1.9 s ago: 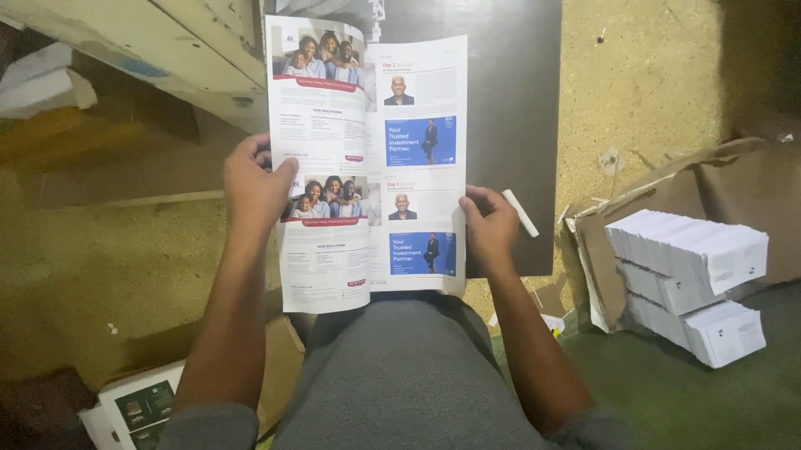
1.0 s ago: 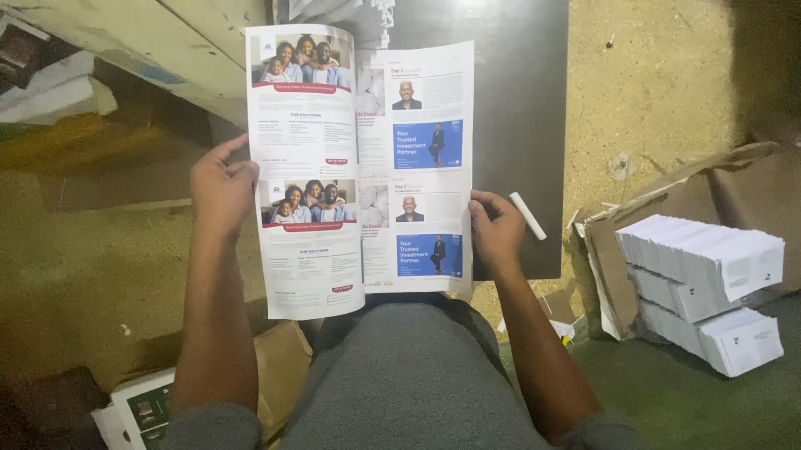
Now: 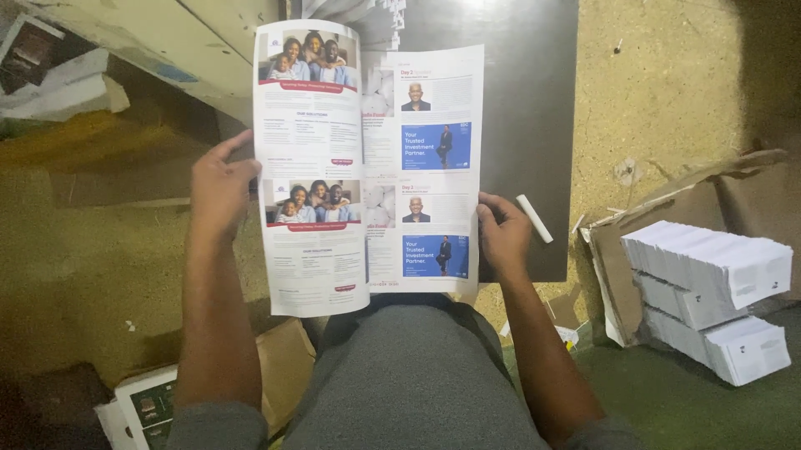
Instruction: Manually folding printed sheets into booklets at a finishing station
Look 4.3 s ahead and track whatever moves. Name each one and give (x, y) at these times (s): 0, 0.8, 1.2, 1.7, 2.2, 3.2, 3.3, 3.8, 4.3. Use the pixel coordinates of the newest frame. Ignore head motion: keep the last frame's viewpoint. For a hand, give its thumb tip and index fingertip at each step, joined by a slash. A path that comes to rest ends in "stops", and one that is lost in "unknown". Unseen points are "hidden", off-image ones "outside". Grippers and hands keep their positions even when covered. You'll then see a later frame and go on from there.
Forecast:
printed booklet with colour adverts: (367, 171) (362, 168) (370, 171) (383, 172) (385, 171) (378, 172) (374, 172) (375, 172) (389, 170)
left hand: (263, 168)/(256, 133) (253, 166)/(243, 127) (277, 170)/(267, 128) (293, 163)/(282, 121) (303, 164)/(294, 123) (288, 165)/(276, 126) (281, 167)/(269, 125) (281, 163)/(268, 117) (305, 167)/(315, 123)

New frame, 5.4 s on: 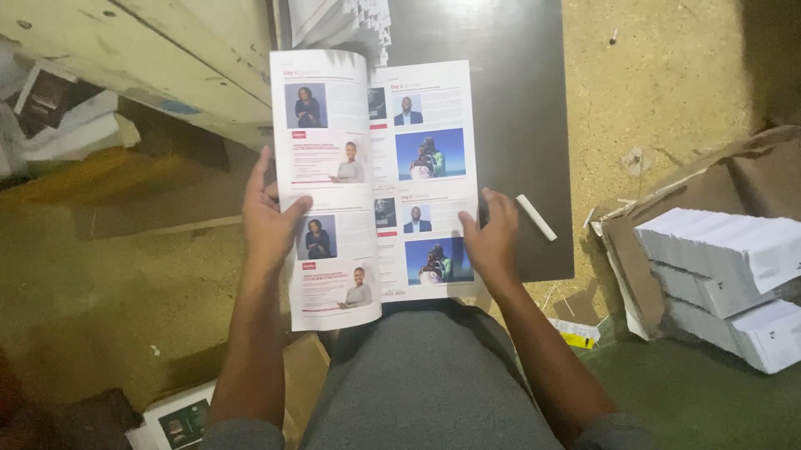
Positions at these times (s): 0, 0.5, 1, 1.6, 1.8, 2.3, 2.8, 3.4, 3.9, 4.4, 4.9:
printed booklet with colour adverts: (374, 188) (368, 189) (373, 189) (392, 186) (382, 186) (373, 188) (371, 188) (387, 191) (373, 189) (367, 188) (366, 189)
left hand: (314, 205)/(267, 148) (302, 207)/(259, 150) (310, 208)/(275, 151) (370, 213)/(348, 188) (340, 211)/(323, 186) (309, 209)/(286, 170) (314, 213)/(284, 160) (338, 201)/(339, 195) (315, 214)/(299, 194) (303, 213)/(263, 163) (300, 211)/(257, 154)
right hand: (462, 215)/(483, 192) (452, 219)/(477, 196) (457, 211)/(464, 196) (361, 279)/(353, 244) (420, 227)/(426, 205) (444, 220)/(471, 196) (452, 215)/(465, 198) (354, 282)/(352, 226) (433, 222)/(435, 203) (461, 221)/(482, 201) (449, 227)/(478, 202)

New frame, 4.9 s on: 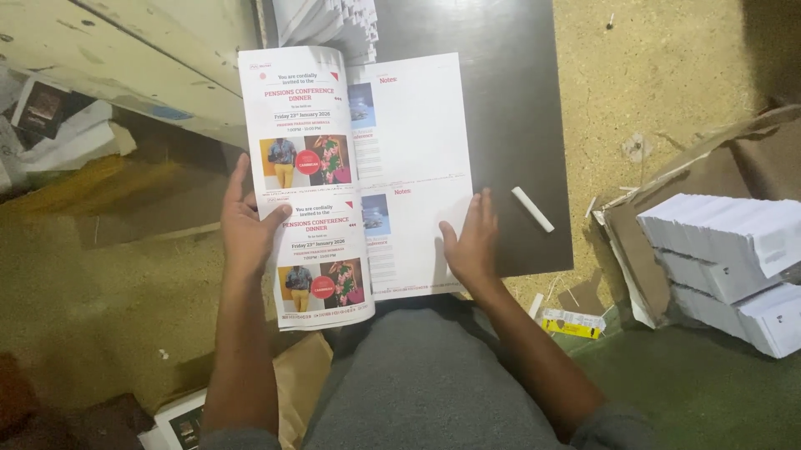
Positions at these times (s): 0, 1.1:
printed booklet with colour adverts: (360, 186) (382, 185)
left hand: (294, 211)/(248, 155) (327, 194)/(332, 190)
right hand: (446, 221)/(475, 195) (353, 273)/(358, 212)

